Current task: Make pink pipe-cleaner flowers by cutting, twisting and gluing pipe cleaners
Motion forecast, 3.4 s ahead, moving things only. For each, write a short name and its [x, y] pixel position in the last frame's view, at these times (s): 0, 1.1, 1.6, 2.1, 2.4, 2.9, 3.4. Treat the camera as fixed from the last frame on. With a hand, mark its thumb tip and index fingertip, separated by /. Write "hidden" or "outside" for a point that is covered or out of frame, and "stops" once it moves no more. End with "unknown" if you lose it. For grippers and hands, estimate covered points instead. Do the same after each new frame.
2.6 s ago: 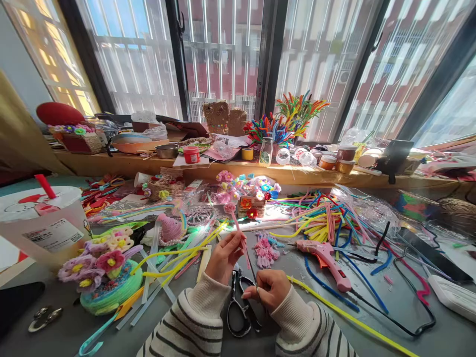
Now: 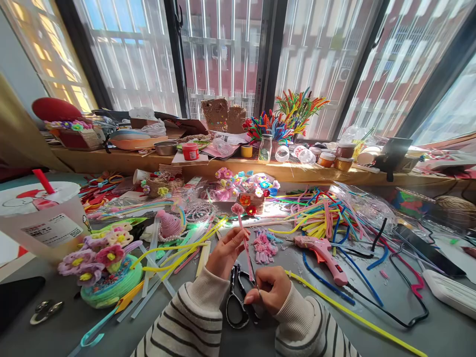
pink pipe-cleaner flower with stem: [244, 237] [255, 238] [255, 241] [255, 240] [253, 239] [256, 240] [248, 232]
small metal snips: [256, 284] [275, 250] [272, 252] [272, 251] [271, 251] [269, 252] hidden
right hand: [240, 297]/[265, 297] [257, 260]/[256, 270] [255, 262]/[254, 272] stops

